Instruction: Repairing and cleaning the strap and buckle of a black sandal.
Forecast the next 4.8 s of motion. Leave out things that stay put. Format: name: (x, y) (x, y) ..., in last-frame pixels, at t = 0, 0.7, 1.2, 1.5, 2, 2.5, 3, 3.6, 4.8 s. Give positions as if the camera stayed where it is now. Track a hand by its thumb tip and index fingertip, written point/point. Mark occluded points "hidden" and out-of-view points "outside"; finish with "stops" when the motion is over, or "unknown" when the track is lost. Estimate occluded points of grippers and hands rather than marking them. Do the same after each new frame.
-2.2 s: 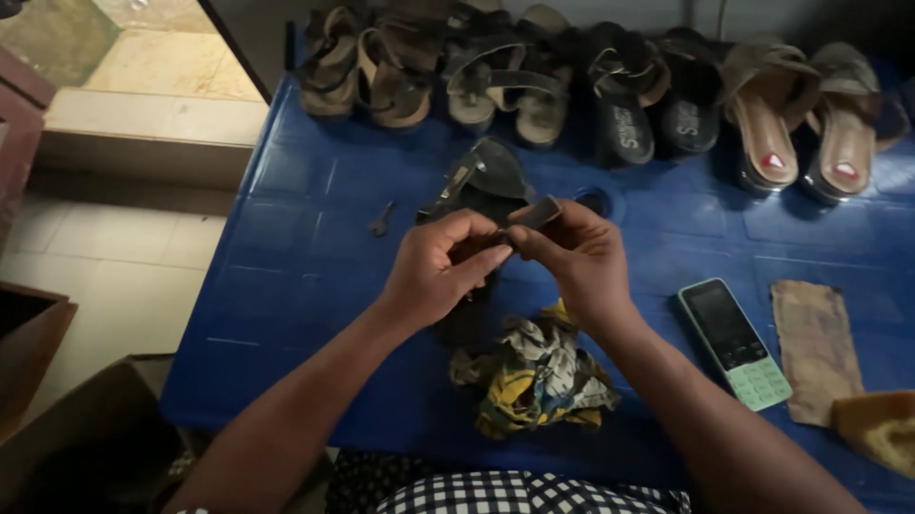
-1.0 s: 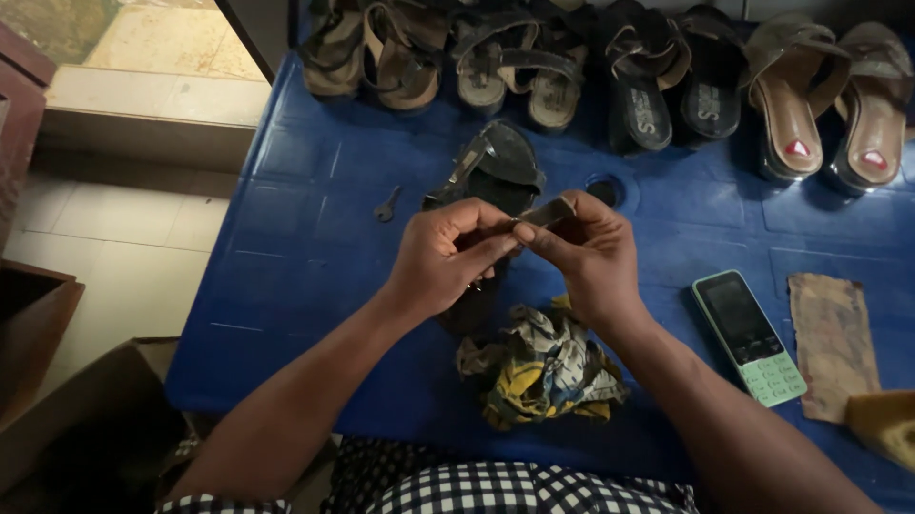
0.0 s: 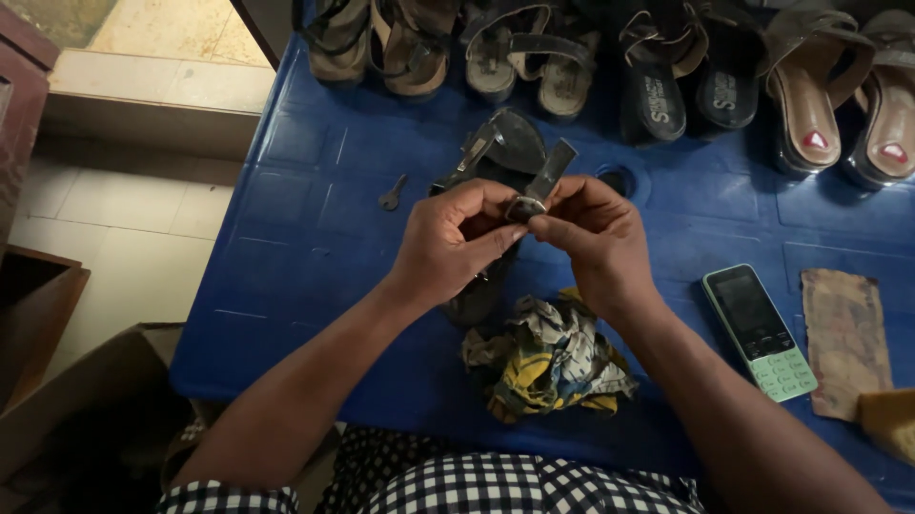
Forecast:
black sandal strap with metal buckle: (529, 203) (538, 210) (539, 211) (530, 212) (528, 217) (527, 223) (529, 230) (534, 233) (537, 228)
left hand: (519, 230)/(522, 202) (531, 231)/(528, 236) (526, 226)/(531, 232) (543, 241)/(532, 178) (532, 232)/(531, 195) (536, 244)/(533, 208) (537, 247)/(533, 218) (518, 230)/(529, 203) (541, 254)/(539, 236)
right hand: (540, 223)/(547, 204) (564, 194)/(557, 205) (567, 194)/(567, 207) (562, 200)/(569, 197) (559, 214)/(560, 213) (549, 220)/(543, 235) (555, 227)/(550, 244) (562, 216)/(551, 228) (569, 198)/(566, 212)

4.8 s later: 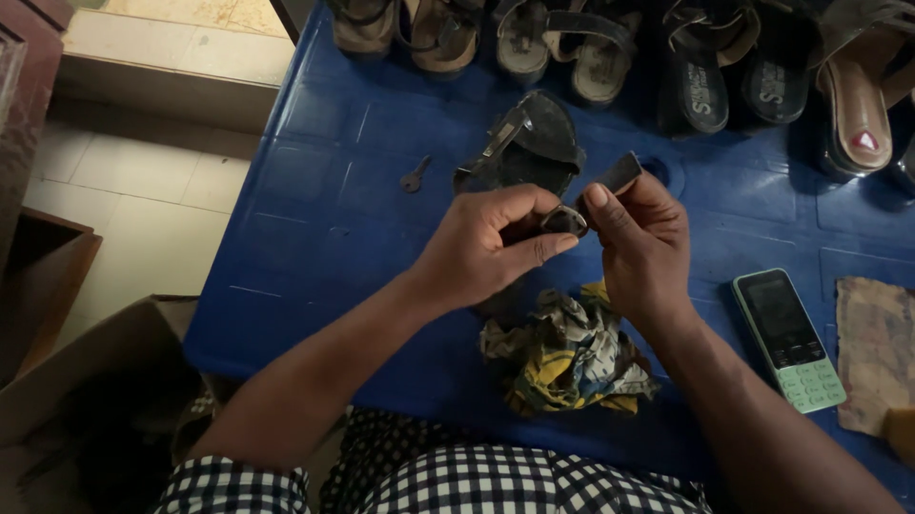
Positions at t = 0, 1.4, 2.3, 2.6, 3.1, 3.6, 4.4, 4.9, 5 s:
left hand: (568, 247)/(566, 229) (570, 235)/(571, 185) (573, 247)/(567, 201) (569, 244)/(564, 205) (575, 236)/(571, 192) (567, 255)/(559, 226) (568, 244)/(566, 225) (559, 232)/(568, 212) (564, 236)/(572, 221)
right hand: (601, 191)/(596, 205) (595, 192)/(585, 197) (596, 192)/(598, 218) (597, 191)/(608, 221) (590, 191)/(578, 210) (581, 200)/(572, 214) (587, 195)/(586, 220) (582, 197)/(575, 207) (576, 196)/(573, 208)

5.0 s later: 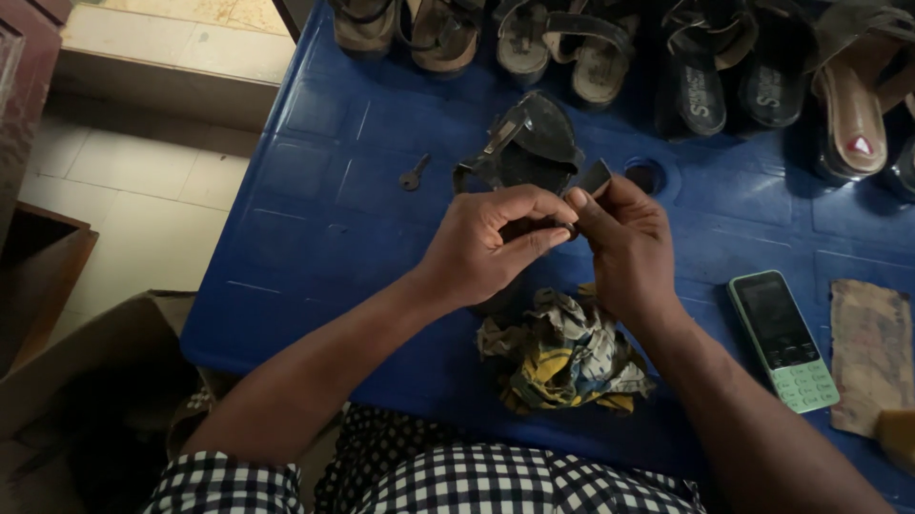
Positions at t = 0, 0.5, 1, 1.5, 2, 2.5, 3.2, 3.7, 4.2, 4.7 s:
black sandal strap with metal buckle: (569, 226) (563, 215) (566, 207) (559, 203) (558, 210) (557, 217) (564, 210) (562, 186) (558, 187) (559, 197)
left hand: (565, 233)/(573, 218) (576, 245)/(581, 205) (562, 229)/(574, 181) (557, 225)/(569, 175) (558, 230)/(566, 194) (566, 247)/(561, 211) (570, 232)/(577, 195) (554, 219)/(564, 157) (536, 192)/(557, 170) (542, 198)/(569, 181)
right hand: (578, 194)/(574, 206) (594, 185)/(589, 199) (596, 188)/(592, 205) (593, 192)/(583, 181) (591, 190)/(583, 185) (578, 196)/(573, 191) (589, 189)/(589, 183) (594, 192)/(597, 182) (576, 204)/(576, 193) (586, 192)/(584, 190)

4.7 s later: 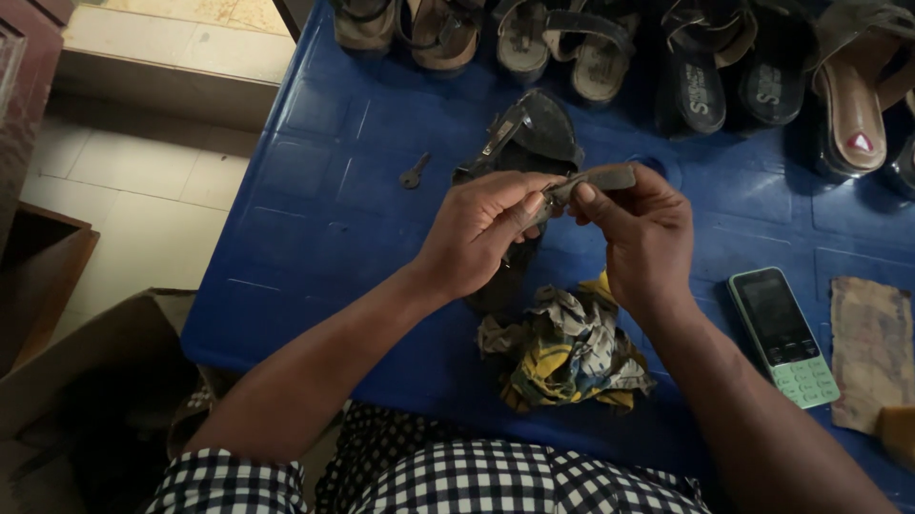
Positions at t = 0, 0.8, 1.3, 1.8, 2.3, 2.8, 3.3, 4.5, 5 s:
black sandal strap with metal buckle: (558, 196) (557, 198) (551, 195) (544, 198) (536, 205) stops
left hand: (540, 197)/(567, 180) (548, 220)/(563, 172) (530, 192)/(550, 170) (532, 211)/(539, 187) (522, 193)/(529, 172) (533, 201)/(544, 190) (532, 200)/(547, 185) (526, 182)/(541, 166) (519, 180)/(533, 155)
right hand: (584, 191)/(582, 189) (565, 213)/(570, 205) (561, 211)/(569, 202) (553, 215)/(561, 192) (544, 228)/(553, 202) (550, 221)/(555, 200) (550, 221)/(555, 199) (560, 218)/(563, 201) (558, 222)/(565, 204)

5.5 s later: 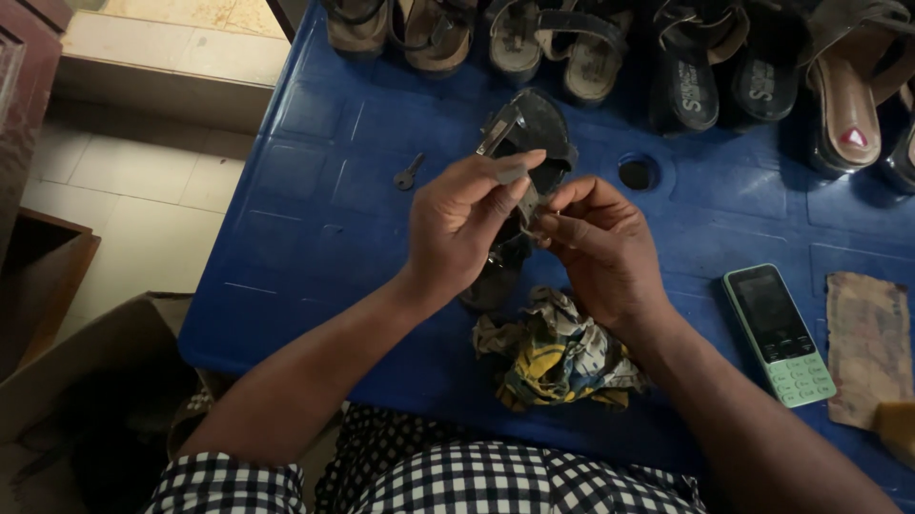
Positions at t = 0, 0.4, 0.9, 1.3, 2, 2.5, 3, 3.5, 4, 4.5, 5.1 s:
black sandal strap with metal buckle: (529, 204) (536, 202) (541, 208) (547, 214) (563, 205) (567, 205) (558, 203) (551, 191) (543, 191) (528, 183) (537, 204)
left hand: (519, 185)/(533, 161) (531, 192)/(548, 167) (530, 203)/(553, 170) (530, 204)/(557, 171) (548, 220)/(561, 175) (545, 215)/(553, 199) (544, 217)/(539, 206) (531, 198)/(531, 187) (524, 203)/(530, 206) (511, 186)/(524, 168) (529, 197)/(544, 175)
right hand: (551, 217)/(557, 205) (555, 215)/(561, 203) (555, 217)/(563, 205) (559, 210)/(565, 205) (557, 208)/(563, 200) (567, 212)/(567, 192) (582, 183)/(559, 186) (584, 187)/(562, 174) (573, 191)/(568, 181) (561, 201)/(549, 222) (555, 208)/(549, 230)

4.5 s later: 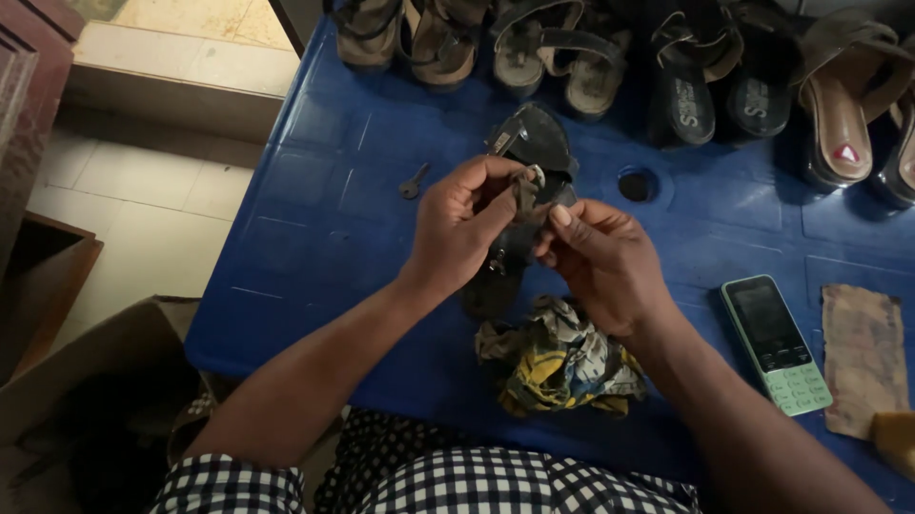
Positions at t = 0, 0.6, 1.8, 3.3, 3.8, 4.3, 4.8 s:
black sandal strap with metal buckle: (532, 190) (541, 211) (549, 211) (538, 205) (546, 216) (544, 216) (516, 264)
left hand: (516, 193)/(529, 175) (533, 203)/(548, 182) (529, 213)/(557, 178) (523, 205)/(544, 183) (530, 217)/(552, 194) (531, 218)/(553, 194) (506, 222)/(526, 224)
right hand: (565, 208)/(553, 228) (559, 214)/(553, 237) (578, 197)/(565, 218) (601, 175)/(587, 182) (581, 196)/(571, 206) (583, 191)/(580, 202) (549, 259)/(550, 270)

